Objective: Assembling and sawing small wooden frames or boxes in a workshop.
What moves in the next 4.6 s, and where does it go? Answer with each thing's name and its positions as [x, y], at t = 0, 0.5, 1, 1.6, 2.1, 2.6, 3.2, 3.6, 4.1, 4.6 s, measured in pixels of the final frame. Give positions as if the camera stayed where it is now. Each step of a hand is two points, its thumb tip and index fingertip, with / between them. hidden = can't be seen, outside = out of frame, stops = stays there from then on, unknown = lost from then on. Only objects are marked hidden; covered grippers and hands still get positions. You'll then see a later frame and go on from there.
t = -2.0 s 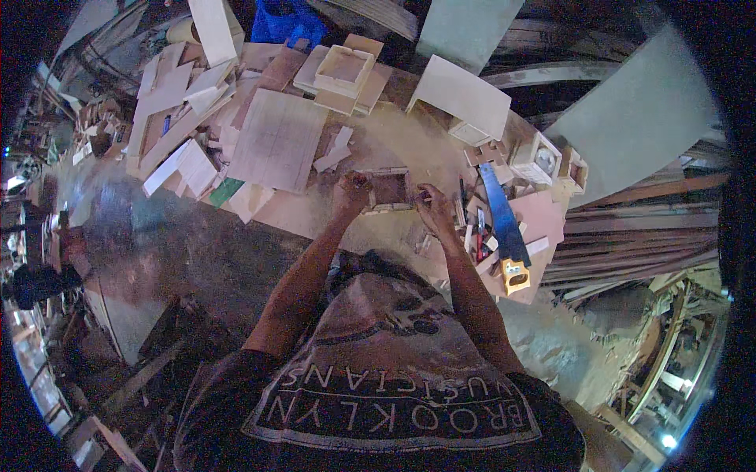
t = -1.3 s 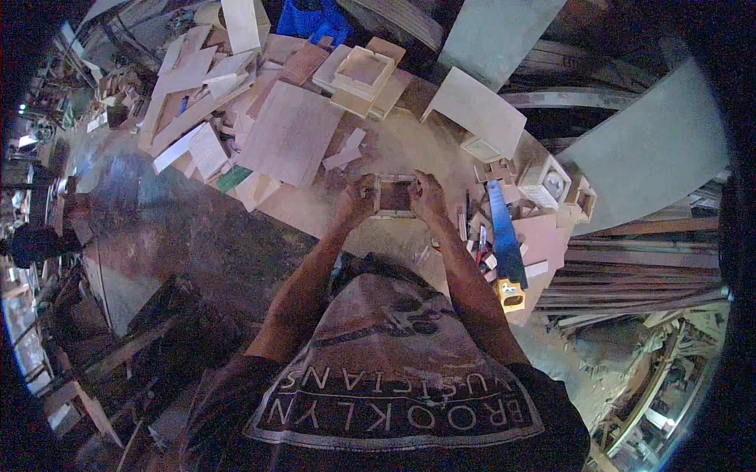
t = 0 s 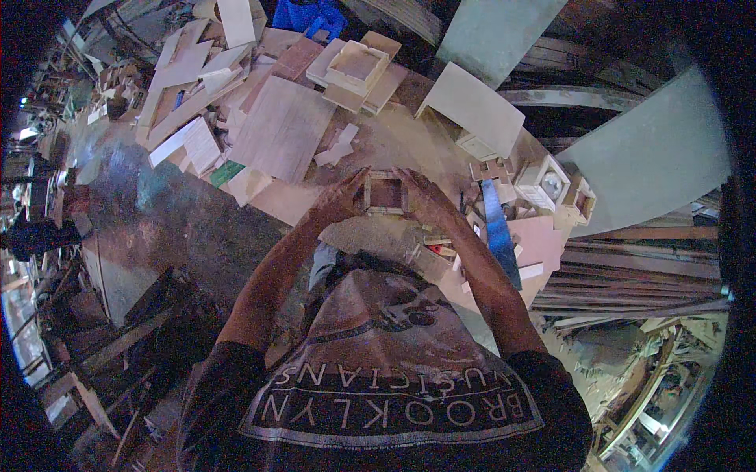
small square wooden frame: [385, 194] [384, 193] [381, 193] [382, 193] [382, 193] [363, 231] [321, 209] stops
small reddish plywood panel: [385, 194] [385, 194] [385, 194] [385, 194] [385, 194] [385, 194] [385, 194] [385, 194] [379, 191] [388, 174]
short wooden side strip: [384, 175] [382, 176] [379, 176] [381, 176] [381, 175] [364, 213] [323, 193] stops
left hand: [365, 214]/[366, 168] [366, 217]/[365, 172] [362, 216]/[360, 170] [360, 215]/[363, 170] [361, 215]/[363, 169] [345, 251]/[345, 204] [309, 219]/[310, 182] [306, 211]/[312, 183] [302, 228]/[304, 188] [258, 237]/[238, 213]
right hand: [407, 215]/[398, 168] [406, 217]/[397, 167] [411, 215]/[396, 167] [406, 215]/[398, 166] [407, 217]/[398, 165] [388, 245]/[381, 204] [347, 234]/[340, 185] [347, 237]/[345, 182] [380, 229]/[382, 180] [404, 172]/[395, 155]

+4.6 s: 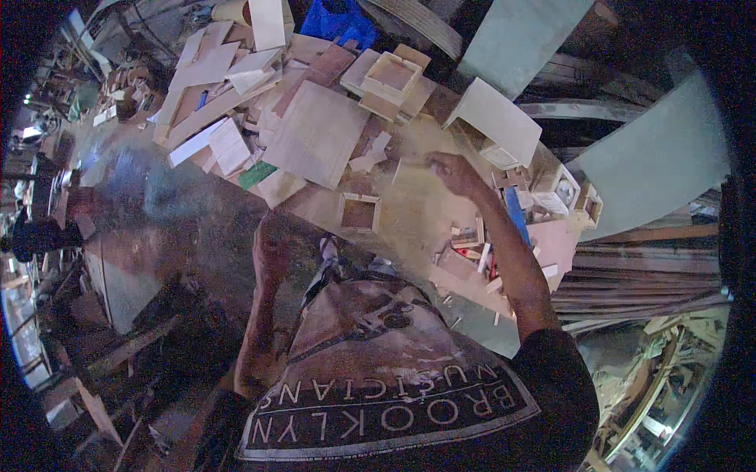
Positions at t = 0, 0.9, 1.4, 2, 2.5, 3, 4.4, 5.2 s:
small square wooden frame: [359, 214] [358, 215] [364, 212] [419, 194] [418, 194] [416, 194] stops
short wooden side strip: [360, 198] [359, 197] [365, 193] [419, 178] stops
left hand: [290, 240]/[270, 215] [333, 231]/[332, 190] [345, 229]/[348, 186] [399, 217]/[398, 170] [395, 212]/[397, 166] [392, 213]/[397, 175] [387, 191]/[386, 178] [384, 186]/[386, 179]
right hand: [434, 179]/[425, 163] [377, 242]/[381, 195] [380, 234]/[382, 189] [434, 217]/[433, 170] [435, 215]/[438, 169] [441, 209]/[452, 170] [425, 210]/[431, 205] [400, 441]/[387, 429]

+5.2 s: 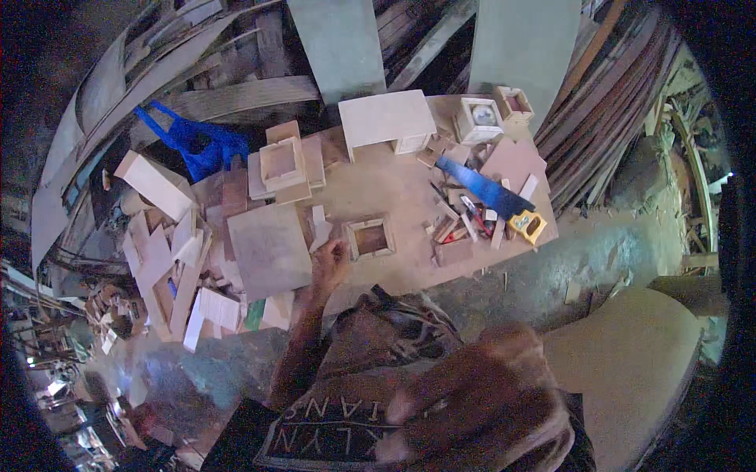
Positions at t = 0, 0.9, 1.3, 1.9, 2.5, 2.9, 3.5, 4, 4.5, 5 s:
short wooden side strip: [366, 223] [362, 219] [336, 237] [328, 253] [348, 238] [371, 221] [369, 222] [362, 246] [358, 242] [367, 220]
left hand: [347, 247]/[344, 241] [362, 227]/[362, 214] [340, 234]/[334, 230] [333, 256]/[332, 248] [341, 243]/[329, 223] [359, 220]/[357, 196] [360, 225]/[357, 200] [357, 254]/[351, 241] [351, 256]/[342, 245] [368, 228]/[351, 212]
right hand: [416, 468]/[377, 471] [483, 211]/[475, 196] [491, 129]/[488, 116] [477, 120]/[476, 118] [473, 136]/[468, 118] [391, 237]/[380, 183] [417, 214]/[388, 192] [482, 124]/[484, 110] [470, 124]/[473, 124] [443, 186]/[433, 159]

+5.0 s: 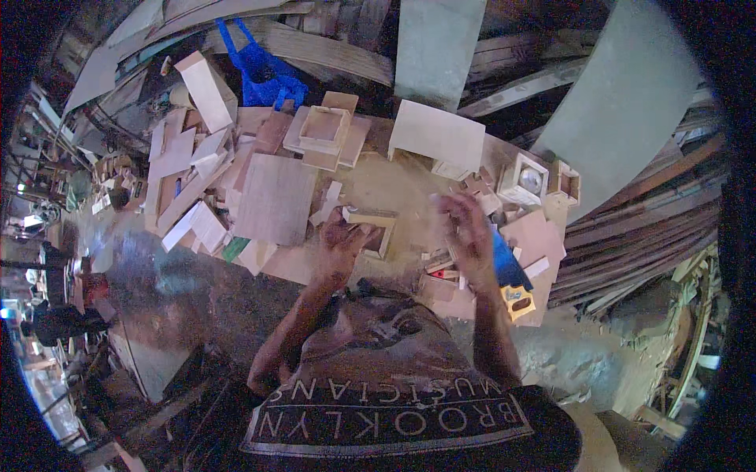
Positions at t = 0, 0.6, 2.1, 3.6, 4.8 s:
short wooden side strip: [369, 218] [357, 217] [358, 231] [369, 227] [366, 225]
left hand: [365, 227]/[359, 205] [362, 228]/[353, 208] [355, 238]/[345, 221] [359, 226]/[363, 199] [365, 243]/[351, 221]
right hand: [453, 225]/[457, 196] [387, 239]/[389, 207] [519, 186]/[520, 179] [395, 249]/[391, 229] [401, 253]/[409, 224]

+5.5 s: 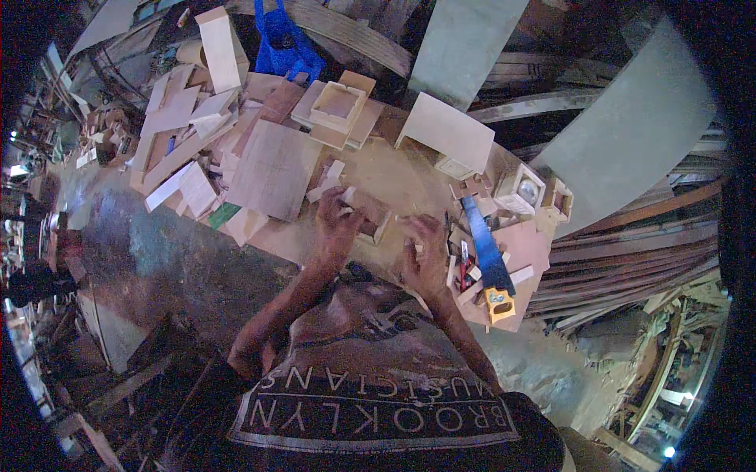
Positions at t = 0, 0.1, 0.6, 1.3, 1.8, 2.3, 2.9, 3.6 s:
short wooden side strip: [353, 201] [356, 199] [355, 204] [366, 204] [370, 193] [377, 199] [372, 201] [372, 206]
left hand: [360, 211]/[350, 193] [365, 212]/[357, 195] [370, 218]/[366, 211] [369, 220]/[367, 207] [366, 200]/[375, 189] [369, 203]/[374, 197] [359, 207]/[361, 194] [364, 214]/[363, 200]
right hand: [409, 244]/[409, 220] [410, 235]/[418, 209] [393, 227]/[396, 189] [405, 218]/[393, 191] [442, 227]/[457, 204] [386, 206]/[395, 185] [388, 209]/[393, 190] [381, 216]/[389, 198]

